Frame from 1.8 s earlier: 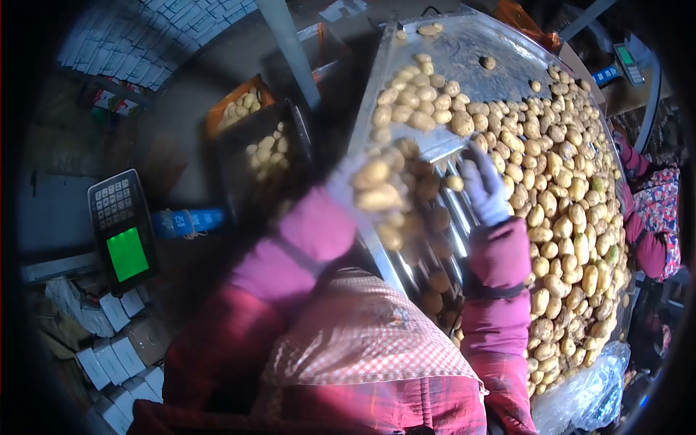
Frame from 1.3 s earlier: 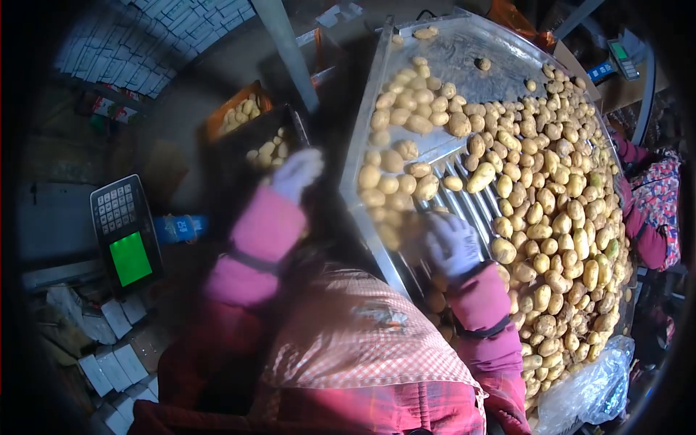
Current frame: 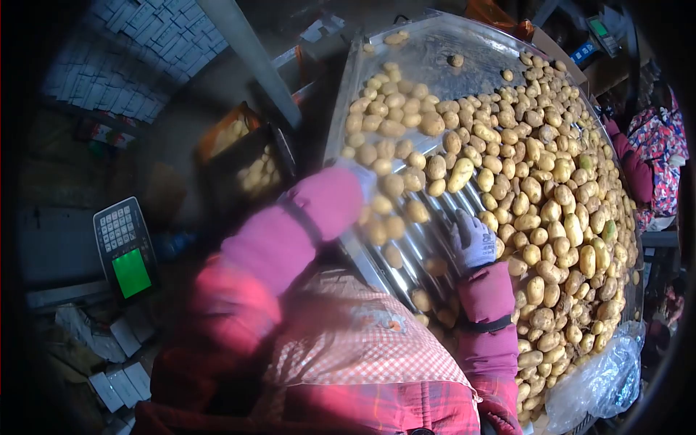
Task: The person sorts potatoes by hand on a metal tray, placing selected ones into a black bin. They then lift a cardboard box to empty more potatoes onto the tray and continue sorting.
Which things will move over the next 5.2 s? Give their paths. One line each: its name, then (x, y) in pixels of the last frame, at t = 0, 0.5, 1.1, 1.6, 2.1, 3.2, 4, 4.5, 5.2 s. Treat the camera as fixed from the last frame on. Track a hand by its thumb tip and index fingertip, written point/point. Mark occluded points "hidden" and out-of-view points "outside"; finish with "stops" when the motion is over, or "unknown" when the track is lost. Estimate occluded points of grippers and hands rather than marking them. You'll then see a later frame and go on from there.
handful of large yellow potatoes: hidden hidden hidden hidden hidden (350, 183) (346, 186) (257, 191) (235, 94)
left hand: (370, 189)/(366, 174) (404, 146)/(407, 130) (341, 116)/(341, 86) (363, 177)/(362, 142) (363, 178)/(360, 145) (349, 163)/(360, 160) (334, 161)/(369, 170) (237, 176)/(259, 172) (226, 98)/(228, 94)
right hand: (453, 229)/(460, 210) (453, 172)/(463, 154) (452, 174)/(462, 155) (462, 124)/(470, 110) (429, 133)/(428, 112) (399, 204)/(405, 171) (433, 171)/(435, 162) (362, 213)/(358, 184) (350, 200)/(357, 173)

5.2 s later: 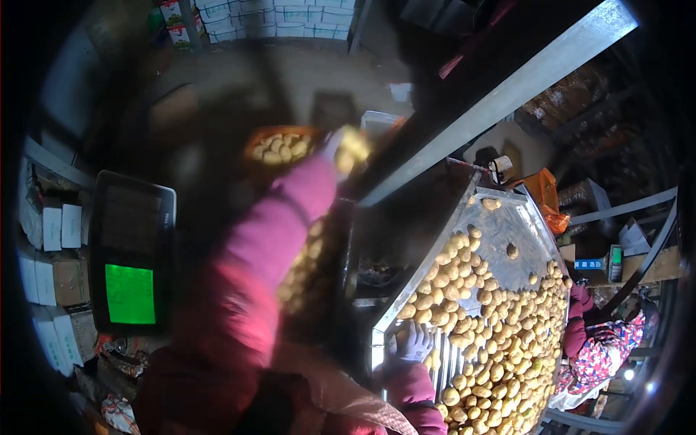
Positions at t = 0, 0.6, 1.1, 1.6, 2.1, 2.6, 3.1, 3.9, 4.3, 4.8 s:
left hand: (344, 151)/(341, 140) (373, 256)/(383, 264) (398, 371)/(415, 358) (409, 359)/(423, 340) (406, 358)/(421, 339) (407, 361)/(423, 341) (409, 359)/(422, 337) (410, 360)/(421, 341) (407, 353)/(426, 332) (411, 357)/(431, 334)
right hand: (391, 335)/(411, 320) (414, 329)/(427, 313) (414, 400)/(411, 389) (484, 367)/(493, 362) (464, 361)/(486, 352) (469, 361)/(489, 353) (465, 359)/(476, 353) (470, 413)/(496, 415) (450, 393)/(470, 391) (400, 372)/(421, 358)

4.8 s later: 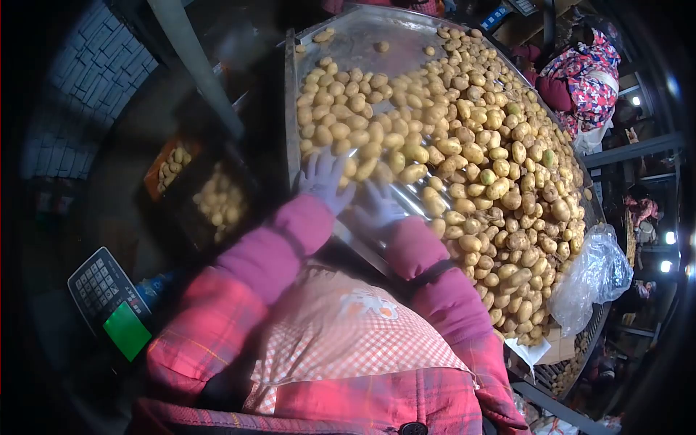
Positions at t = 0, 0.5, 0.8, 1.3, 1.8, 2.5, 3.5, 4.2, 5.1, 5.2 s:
handful of oval yellow potatoes: hidden hidden hidden hidden hidden (371, 177) (353, 195) (324, 193) (332, 199) (335, 202)
left hand: (352, 189)/(343, 155) (352, 188)/(344, 153) (352, 185)/(344, 154) (349, 189)/(343, 164) (350, 188)/(345, 158) (354, 171)/(364, 176) (346, 193)/(359, 187) (319, 173)/(345, 174) (325, 180)/(344, 174) (320, 180)/(343, 176)
right hand: (357, 210)/(366, 183) (419, 237)/(436, 208) (360, 227)/(378, 195) (414, 165)/(424, 149) (400, 188)/(399, 162) (383, 156)/(380, 151) (415, 225)/(409, 214) (390, 165)/(387, 148) (367, 171)/(360, 162) (372, 167)/(363, 158)

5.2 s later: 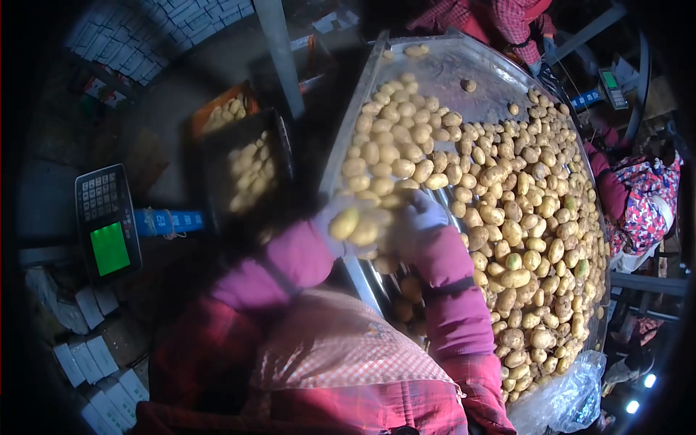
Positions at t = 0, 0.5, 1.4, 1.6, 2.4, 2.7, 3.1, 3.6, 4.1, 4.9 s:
handful of oval yellow potatoes: (353, 226) (356, 230) (361, 231) (363, 231) (366, 236) (357, 222) (344, 91) hidden hidden hidden
left hand: (349, 199)/(374, 203) (357, 212)/(381, 205) (364, 218)/(383, 207) (363, 217)/(383, 208) (372, 207)/(390, 219) (367, 189)/(391, 197) (323, 73)/(348, 75) (351, 110)/(361, 116) (369, 287)/(397, 266) (374, 255)/(390, 238)
right hand: (408, 205)/(404, 192) (428, 180)/(434, 156) (445, 229)/(456, 203) (443, 231)/(448, 210) (382, 210)/(400, 183) (398, 214)/(411, 186) (410, 242)/(422, 224) (451, 244)/(463, 227) (397, 308)/(433, 281) (447, 282)/(472, 262)

